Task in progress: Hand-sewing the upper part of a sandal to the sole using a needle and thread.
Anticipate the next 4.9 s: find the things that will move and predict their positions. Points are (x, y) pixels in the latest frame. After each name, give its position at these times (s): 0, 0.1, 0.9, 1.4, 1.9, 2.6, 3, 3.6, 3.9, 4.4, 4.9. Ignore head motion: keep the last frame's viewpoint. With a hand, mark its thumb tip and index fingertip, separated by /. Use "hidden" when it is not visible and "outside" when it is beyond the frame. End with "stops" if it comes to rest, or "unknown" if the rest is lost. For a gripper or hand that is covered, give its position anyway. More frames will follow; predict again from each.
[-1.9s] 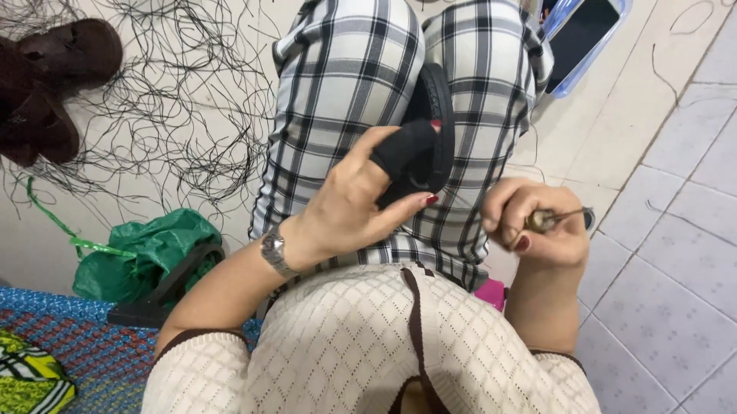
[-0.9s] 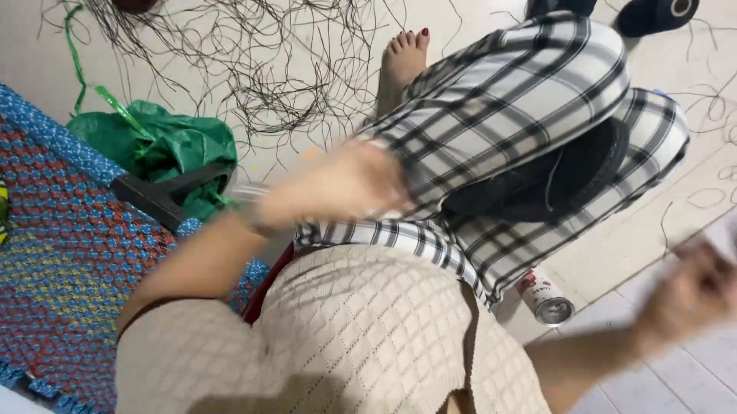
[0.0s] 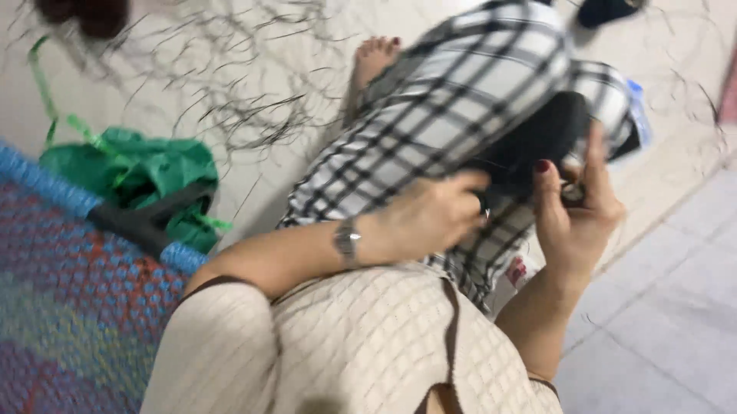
black sandal: (532, 144) (539, 135) (546, 140) (544, 143) (544, 143) (528, 171) (524, 172) (537, 162) (536, 155) (542, 149) (537, 160)
sewing awl with brass handle: (571, 184) (557, 210) (559, 245) (474, 277) (559, 227) (561, 231) (550, 223) (546, 213) (536, 214) (536, 208) (559, 256)
black sewing thread: hidden hidden (513, 174) (515, 176) hidden hidden hidden hidden (516, 189) (521, 190) (516, 216)
left hand: (463, 213)/(454, 213) (477, 168)/(471, 175) (484, 154)/(448, 151) (483, 202)/(478, 202) unknown
right hand: (548, 170)/(590, 128) (522, 190)/(552, 163) (528, 221)/(540, 211) (480, 273)/(473, 272) (542, 223)/(542, 189) (547, 237)/(546, 188) (539, 230)/(542, 191) (530, 219)/(544, 191) (533, 216)/(545, 205) (540, 227)/(543, 200) (519, 245)/(521, 244)

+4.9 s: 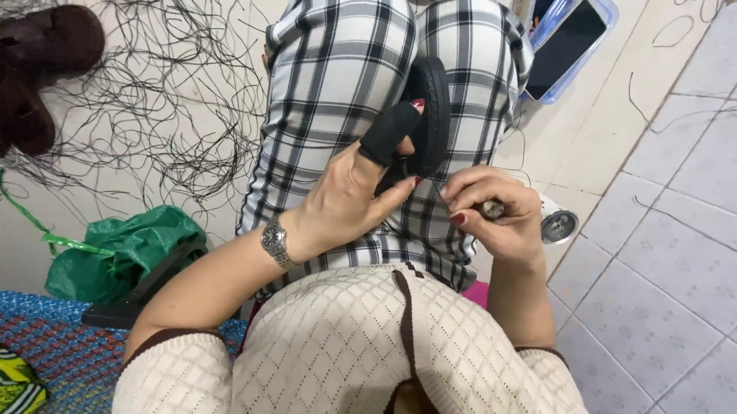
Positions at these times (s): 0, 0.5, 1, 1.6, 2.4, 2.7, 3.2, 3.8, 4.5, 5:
black sandal: (428, 121) (425, 118) (416, 117) (417, 108) (421, 120) (411, 148) (406, 146) (418, 116) (426, 122) (428, 126)
sewing awl with brass handle: (492, 208) (445, 211) (682, 219) (466, 199) (485, 186) (479, 187) (460, 169) (438, 175) (489, 209) (497, 202)
black sewing thread: (435, 184) (402, 183) (406, 159) (404, 166) (402, 158) (403, 160) (404, 163) (406, 169) (433, 184) (441, 188)
left hand: (411, 177)/(407, 139) (378, 204)/(376, 184) (272, 129)/(262, 143) (393, 142)/(372, 155) (351, 115)/(326, 77) (433, 119)/(427, 105) (430, 116)/(423, 102) (373, 219)/(385, 201) (411, 181)/(409, 142) (402, 177)/(392, 138)
right hand: (448, 213)/(452, 209) (423, 206)/(415, 191) (694, 194)/(717, 187) (428, 197)/(427, 194) (474, 186)/(442, 156) (472, 192)/(445, 156) (450, 179)/(435, 160) (449, 183)/(446, 168) (446, 202)/(453, 193) (477, 198)/(466, 195)

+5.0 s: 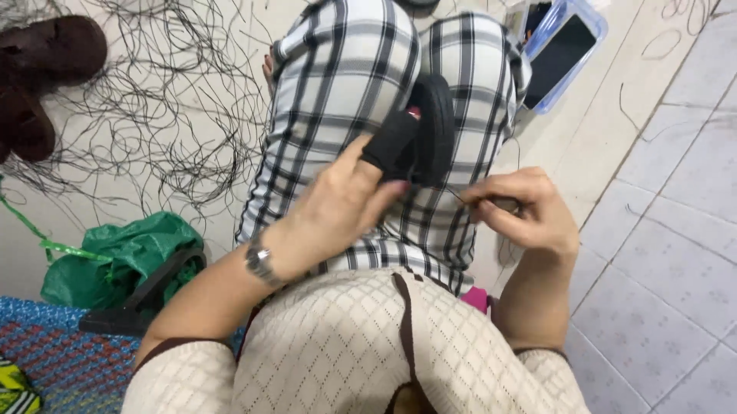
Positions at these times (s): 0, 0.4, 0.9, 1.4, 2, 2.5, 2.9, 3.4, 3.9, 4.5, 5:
black sandal: (431, 129) (413, 124) (421, 122) (424, 114) (420, 120) (407, 151) (405, 152) (406, 151) (421, 107) (420, 117) (423, 113)
sewing awl with brass handle: (497, 204) (655, 209) (470, 200) (470, 229) (486, 182) (469, 179) (455, 174) (451, 172) (454, 171) (452, 179) (451, 170)
black sewing thread: (443, 190) (404, 174) (419, 182) (417, 196) (392, 152) hidden hidden hidden (410, 142) (412, 167) (399, 153)
left hand: (405, 177)/(396, 140) (138, 42)/(121, 74) (400, 157)/(375, 163) (411, 174)/(380, 177) (259, 65)/(200, 57) (434, 115)/(421, 110) (425, 118)/(415, 111) (431, 115)/(416, 110) (402, 169)/(378, 173) (396, 169)/(371, 176) (386, 171)/(358, 184)
right hand: (478, 199)/(467, 197) outside/(713, 183) (441, 191)/(446, 175) (426, 226)/(420, 211) (471, 184)/(443, 153) (469, 194)/(446, 161) (463, 193)/(440, 164) (459, 192)/(441, 164) (452, 189)/(448, 170) (453, 179)/(455, 170) (459, 174)/(456, 161)

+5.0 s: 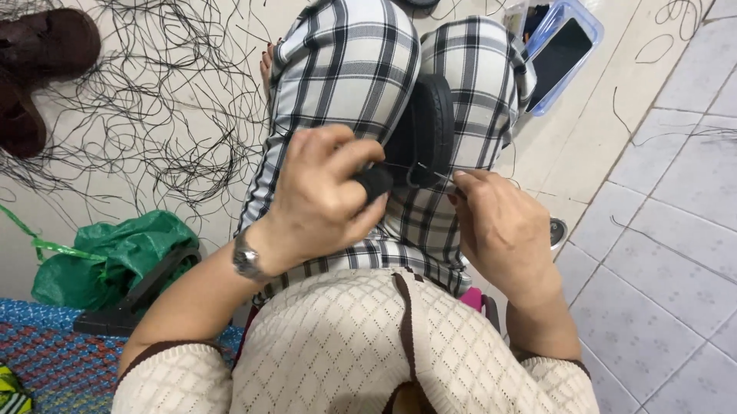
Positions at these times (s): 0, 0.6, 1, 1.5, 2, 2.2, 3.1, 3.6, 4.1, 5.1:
sewing awl with brass handle: (451, 184) (449, 177) (467, 193) (469, 188) (442, 175) (438, 173) (444, 175) (444, 176) (442, 181) (492, 220)
black sewing thread: (401, 167) (409, 192) (423, 191) hidden hidden hidden hidden hidden (407, 170) (415, 192)
left hand: (388, 185)/(360, 196) (384, 218)/(399, 205) (402, 204)/(410, 192) (391, 200)/(391, 197) (388, 201)/(398, 198) (391, 196)/(399, 193) (398, 194)/(394, 198) (400, 196)/(395, 200) (394, 182)/(394, 167) (388, 205)/(392, 186)
right hand: (459, 188)/(457, 175) (459, 184)/(453, 171) (506, 223)/(480, 186) (466, 188)/(442, 164) (460, 184)/(453, 161) (457, 178)/(446, 160) (464, 180)/(440, 164) (458, 176)/(438, 166) (446, 180)/(443, 171) (458, 221)/(444, 209)

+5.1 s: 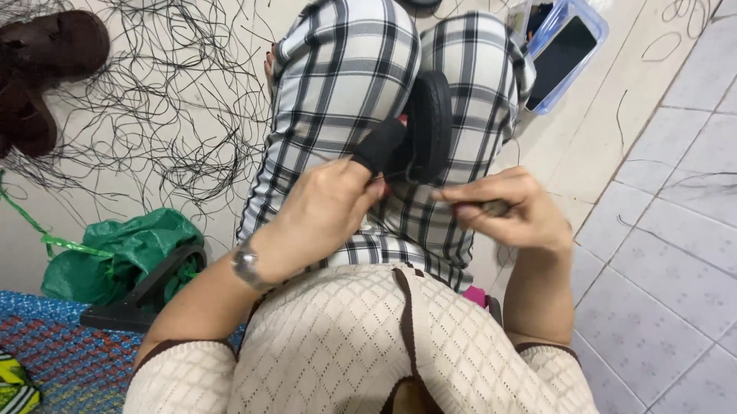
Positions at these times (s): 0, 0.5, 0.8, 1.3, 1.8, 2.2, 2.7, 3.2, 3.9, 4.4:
black sandal: (425, 127) (413, 129) (405, 119) (419, 117) (420, 118) (420, 118) (411, 149) (411, 148) (410, 153) (417, 122)
sewing awl with brass handle: (491, 208) (458, 171) (437, 148) (469, 187) (442, 253) (485, 174) (484, 176) (465, 165) (457, 166) (434, 170)
black sewing thread: (412, 179) (387, 152) (373, 144) (420, 176) (408, 216) (383, 151) hidden hidden hidden (410, 150)
left hand: (387, 194)/(389, 175) (212, 151)/(205, 163) (385, 228)/(367, 230) (396, 162)/(375, 171) (417, 181)/(379, 186) (111, 80)/(66, 65) (422, 117)/(395, 127) (435, 95)/(414, 115) (429, 98)/(399, 120) (403, 182)/(373, 187)

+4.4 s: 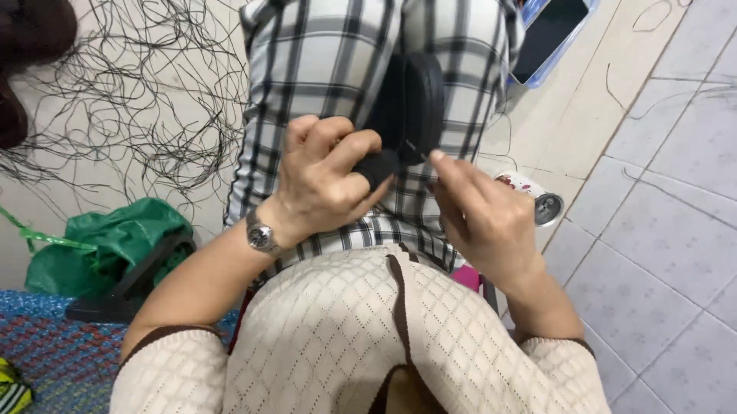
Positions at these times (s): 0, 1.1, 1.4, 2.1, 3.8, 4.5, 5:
sewing awl with brass handle: (428, 159) (469, 181) (463, 182) (428, 164) (655, 183) (464, 178) (491, 260)
black sewing thread: (403, 138) hidden hidden (395, 155) (388, 149) (412, 158) (391, 151)
left hand: (397, 172)/(367, 177) (388, 183)/(394, 173) (389, 186)/(398, 180) (385, 171)/(385, 156) (331, 147)/(324, 160) (401, 133)/(366, 162) (180, 48)/(165, 35)
right hand: (444, 189)/(435, 162) (464, 182)/(433, 153) (467, 183)/(433, 150) (437, 168)/(432, 153) (636, 148)/(671, 123) (426, 157)/(431, 164) (477, 265)/(465, 244)

